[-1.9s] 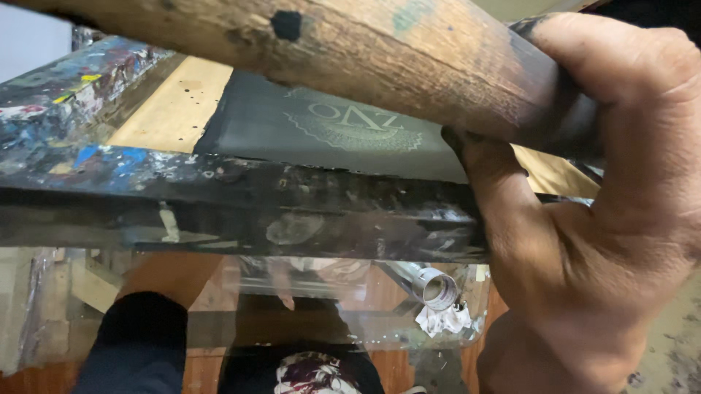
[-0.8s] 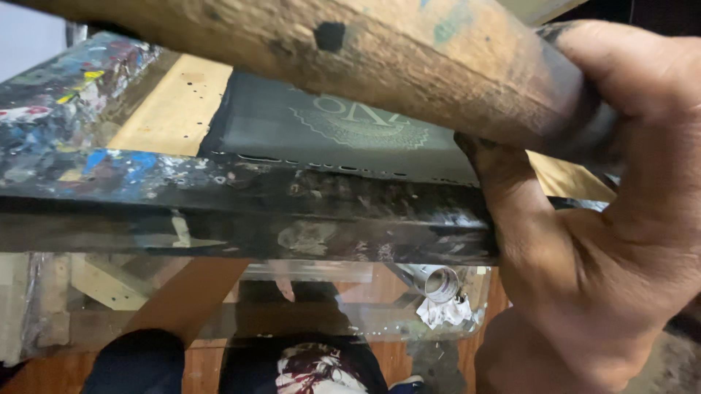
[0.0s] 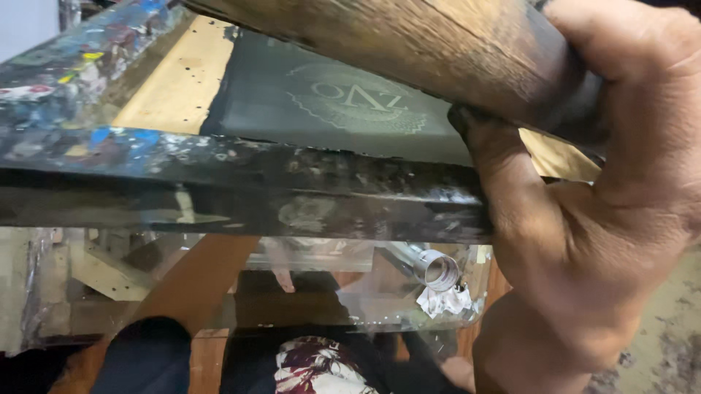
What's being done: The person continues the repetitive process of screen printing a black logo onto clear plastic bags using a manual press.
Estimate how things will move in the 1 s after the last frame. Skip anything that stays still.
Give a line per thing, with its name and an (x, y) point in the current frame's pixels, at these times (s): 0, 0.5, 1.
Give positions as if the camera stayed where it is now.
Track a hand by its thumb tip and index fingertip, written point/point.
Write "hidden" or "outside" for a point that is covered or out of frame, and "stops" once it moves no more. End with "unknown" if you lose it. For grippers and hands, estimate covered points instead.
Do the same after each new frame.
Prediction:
wooden squeegee: (471, 55) (454, 50) (443, 58)
paint-spattered screen printing frame: (361, 109) (363, 105) (328, 99)
left hand: (241, 150)/(252, 149) (240, 150)/(262, 135) (308, 205)/(299, 173)
right hand: (489, 134)/(528, 78) (492, 111)/(535, 50) (469, 97)/(512, 42)

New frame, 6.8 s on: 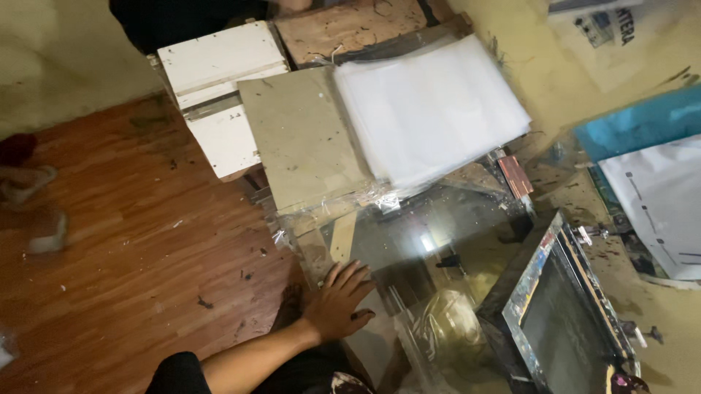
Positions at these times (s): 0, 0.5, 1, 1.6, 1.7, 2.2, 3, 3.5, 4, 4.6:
paint-spattered screen printing frame: hidden hidden (587, 366) (618, 393) (624, 393) (627, 386) (621, 386) (613, 376) (607, 373) (598, 368)

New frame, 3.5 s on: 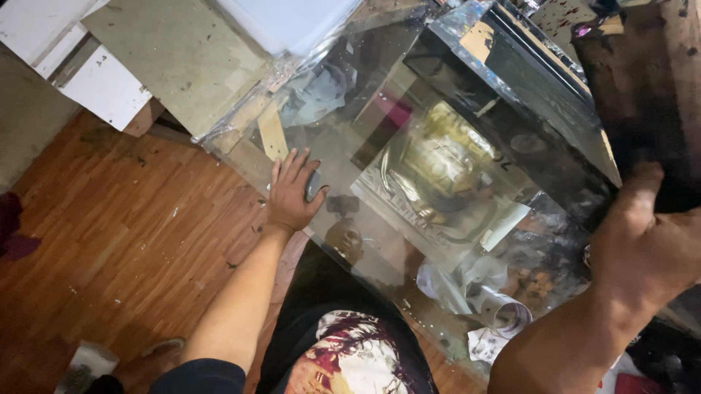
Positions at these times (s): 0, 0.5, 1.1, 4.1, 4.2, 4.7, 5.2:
wooden squeegee: (657, 120) (650, 122) (641, 129) (698, 73) outside outside outside
paint-spattered screen printing frame: (553, 115) (547, 115) (544, 120) (583, 90) (597, 126) (592, 115) (594, 116)
right hand: (657, 173)/(677, 168) (652, 171)/(676, 175) (651, 177)/(647, 189) outside/(687, 182) outside outside (695, 133)/outside

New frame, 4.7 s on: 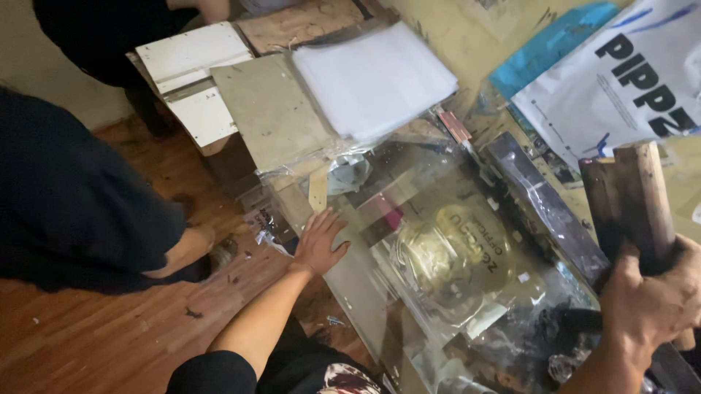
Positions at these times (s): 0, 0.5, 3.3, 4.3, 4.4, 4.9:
wooden squeegee: (635, 230) (626, 226) (619, 231) (609, 227) (608, 231) (621, 236)
paint-spattered screen printing frame: (564, 230) (565, 231) (546, 224) (568, 241) (570, 243) (564, 241)
left hand: (349, 248)/(349, 229) (350, 248)/(348, 227) (348, 245)/(342, 239) (352, 244)/(342, 212) (350, 243)/(339, 211) (351, 239)/(344, 219)
right hand: (633, 255)/(667, 245) (625, 253)/(660, 244) (609, 264)/(627, 252) (585, 254)/(632, 246) (585, 253)/(630, 249) (596, 262)/(641, 245)

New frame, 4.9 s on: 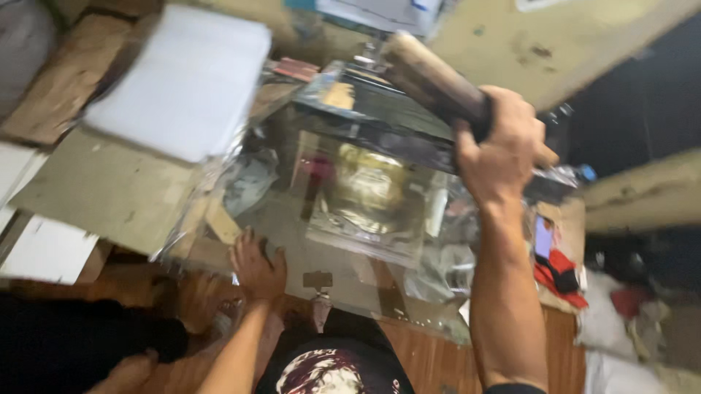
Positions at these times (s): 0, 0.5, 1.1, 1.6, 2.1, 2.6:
wooden squeegee: (462, 101) (467, 104) (468, 106) (463, 112) (457, 115) (455, 112)
left hand: (282, 253)/(262, 242) (284, 256)/(259, 240) (253, 203)/(220, 170) (290, 261)/(273, 240) (290, 262)/(273, 242) (292, 266)/(277, 246)
right hand: (461, 135)/(480, 99) (472, 133)/(489, 103) (473, 125)/(492, 99) (471, 134)/(489, 106) (461, 146)/(479, 111) (454, 143)/(473, 113)

